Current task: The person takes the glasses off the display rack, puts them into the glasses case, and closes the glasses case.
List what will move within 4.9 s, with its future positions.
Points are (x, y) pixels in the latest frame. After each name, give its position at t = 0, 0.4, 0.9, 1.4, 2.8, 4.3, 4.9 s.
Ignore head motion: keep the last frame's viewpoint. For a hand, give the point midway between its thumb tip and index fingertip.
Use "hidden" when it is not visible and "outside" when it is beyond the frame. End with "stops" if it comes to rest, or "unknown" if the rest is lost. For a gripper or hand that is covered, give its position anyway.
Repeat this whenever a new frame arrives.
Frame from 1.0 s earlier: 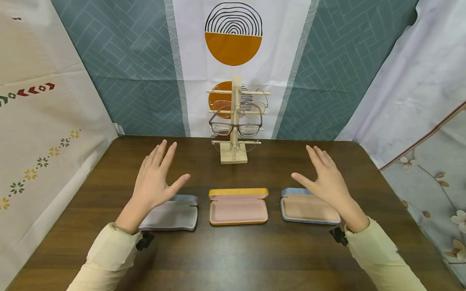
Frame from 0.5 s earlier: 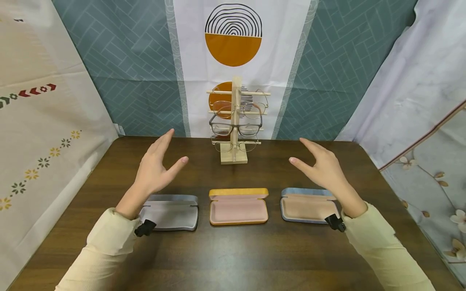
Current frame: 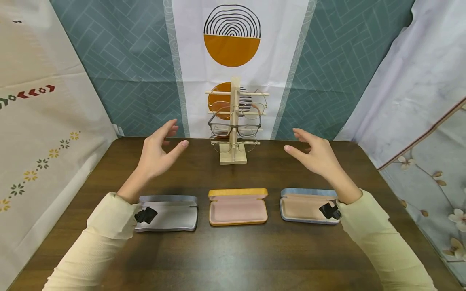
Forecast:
left hand: (179, 131) (183, 122) (188, 112) (194, 107) (208, 99) (205, 102) (202, 108)
right hand: (288, 137) (284, 127) (278, 113) (273, 108) (262, 99) (265, 100) (267, 107)

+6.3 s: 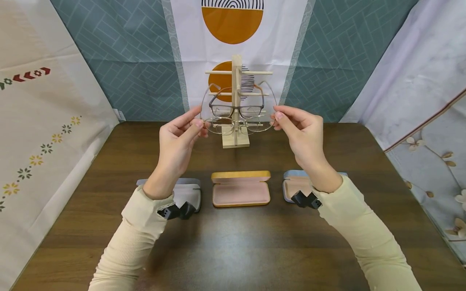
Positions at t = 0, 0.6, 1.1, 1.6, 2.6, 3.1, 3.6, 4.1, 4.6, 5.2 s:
gold wire-rimmed glasses: (237, 121) (238, 132) (239, 142) (238, 150) (238, 157) stops
left hand: (199, 114) (201, 125) (201, 134) (202, 143) (206, 151) (206, 153) (205, 157) stops
right hand: (273, 111) (273, 124) (272, 133) (269, 141) (267, 149) stops

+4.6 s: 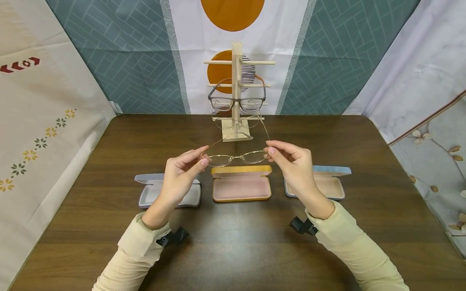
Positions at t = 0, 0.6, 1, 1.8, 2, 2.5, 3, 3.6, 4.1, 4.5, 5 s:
right hand: (266, 146) (266, 147) (266, 147) (266, 146) (266, 147) (265, 148) (264, 149) (263, 149) (260, 151) (259, 153) (258, 155)

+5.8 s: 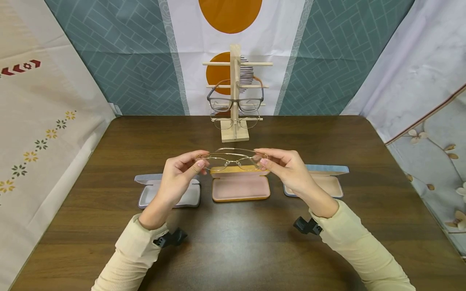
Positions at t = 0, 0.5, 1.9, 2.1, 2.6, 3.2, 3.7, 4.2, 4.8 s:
gold wire-rimmed glasses: (232, 160) (232, 161) (218, 178) (216, 180) (207, 185) (196, 188) (187, 191) (179, 191) (173, 192)
left hand: (204, 158) (205, 159) (191, 176) (188, 179) (181, 185) (170, 189) (162, 190) (152, 191) (149, 191)
right hand: (255, 156) (255, 158) (241, 175) (238, 178) (229, 183) (217, 189) (207, 191) (199, 190) (193, 190)

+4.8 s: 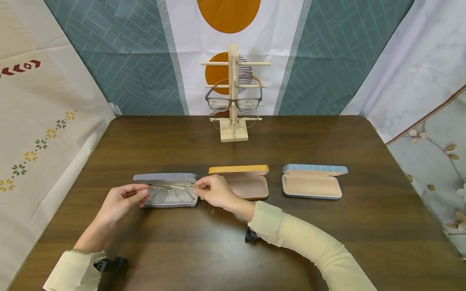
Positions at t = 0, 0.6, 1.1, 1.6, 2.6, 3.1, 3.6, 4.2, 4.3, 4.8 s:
left hand: (147, 190) (146, 192) (143, 193) (143, 193) (157, 192) (165, 176) (177, 156) (184, 138) (184, 134) (189, 121)
right hand: (191, 190) (189, 189) (190, 191) (189, 192) (203, 189) (217, 176) (235, 153) (248, 135) (249, 132) (256, 119)

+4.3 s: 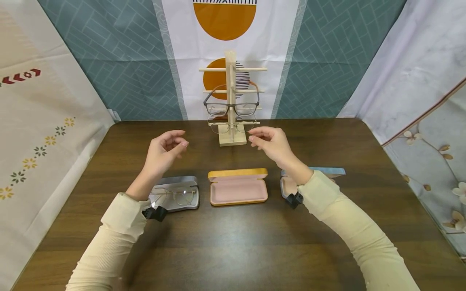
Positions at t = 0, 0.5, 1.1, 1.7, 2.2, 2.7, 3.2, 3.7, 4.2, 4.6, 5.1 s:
left hand: (183, 138) (188, 125) (189, 109) (195, 102) (204, 101) (204, 100) (204, 98) (203, 100) (203, 102) (201, 103) (200, 105)
right hand: (247, 135) (254, 122) (256, 107) (254, 101) (254, 99) (253, 98) (254, 96) (254, 97) (255, 99) stops

